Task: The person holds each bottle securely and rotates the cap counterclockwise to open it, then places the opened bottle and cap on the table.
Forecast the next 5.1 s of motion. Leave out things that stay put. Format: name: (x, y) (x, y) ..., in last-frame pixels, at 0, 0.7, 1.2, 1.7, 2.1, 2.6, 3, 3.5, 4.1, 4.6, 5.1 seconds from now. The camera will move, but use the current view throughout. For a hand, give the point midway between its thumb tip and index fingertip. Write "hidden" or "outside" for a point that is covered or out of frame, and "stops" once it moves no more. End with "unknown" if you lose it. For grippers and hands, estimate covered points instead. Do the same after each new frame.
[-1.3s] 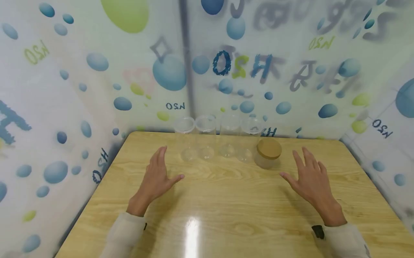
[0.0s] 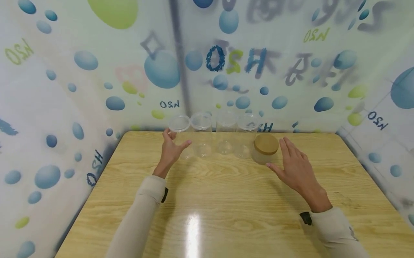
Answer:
tall clear plastic jar: (183, 140) (184, 152) (205, 157) (218, 160) (229, 162) (235, 165) (234, 166) (233, 167) (232, 165) stops
clear round screw lid: (179, 123) (179, 134) (205, 140) (221, 143) (236, 146) (242, 149) (242, 151) (242, 153) (239, 148) stops
left hand: (177, 134) (178, 145) (201, 150) (217, 151) (228, 153) (238, 157) (236, 160) (235, 161) (232, 157) stops
right hand: (272, 153) (269, 152) (262, 146) (245, 149) (235, 146) (234, 146) (233, 149) (235, 150) (232, 151) stops

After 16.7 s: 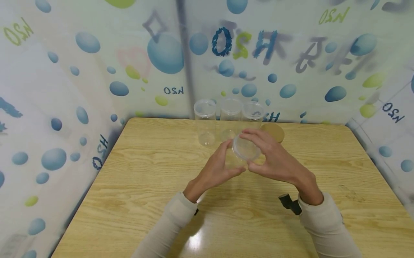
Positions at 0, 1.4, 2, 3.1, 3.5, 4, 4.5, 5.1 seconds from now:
tall clear plastic jar: (235, 159) (187, 144) (177, 142) (174, 138) stops
clear round screw lid: (246, 147) (267, 151) (270, 165) (271, 172) stops
left hand: (236, 154) (184, 137) (172, 134) (170, 129) (194, 132) (200, 122) (204, 119) (204, 123)
right hand: (241, 148) (261, 151) (265, 162) (269, 172) stops

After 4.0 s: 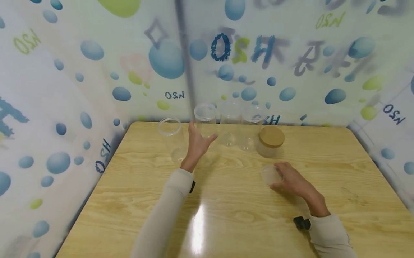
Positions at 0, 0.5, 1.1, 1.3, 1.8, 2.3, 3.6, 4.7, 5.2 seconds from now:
tall clear plastic jar: (206, 129) (207, 129) (207, 134) (203, 136) (209, 143) (213, 146) (220, 149) (236, 159) (237, 162)
clear round screw lid: (205, 112) (205, 112) (205, 117) (200, 119) (210, 125) (218, 131) (228, 136) (244, 145) (245, 148)
left hand: (201, 126) (205, 122) (204, 126) (201, 126) (205, 132) (210, 136) (219, 141) (243, 155) (243, 156)
right hand: (269, 176) (269, 175) (268, 175) (269, 175) (268, 174) (268, 173) (250, 148) (240, 150) (240, 153)

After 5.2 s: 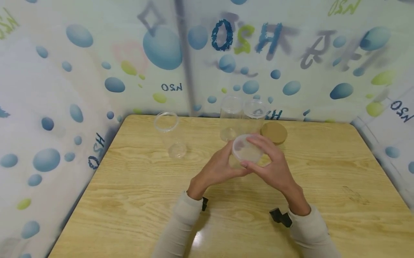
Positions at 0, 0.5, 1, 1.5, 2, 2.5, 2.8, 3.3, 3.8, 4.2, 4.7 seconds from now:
left hand: (245, 155) (240, 149) (241, 151) stops
right hand: (241, 152) (242, 148) (244, 150) (245, 151) (251, 143) (242, 147) (242, 147) (242, 149) (244, 147) (242, 150) (242, 150)

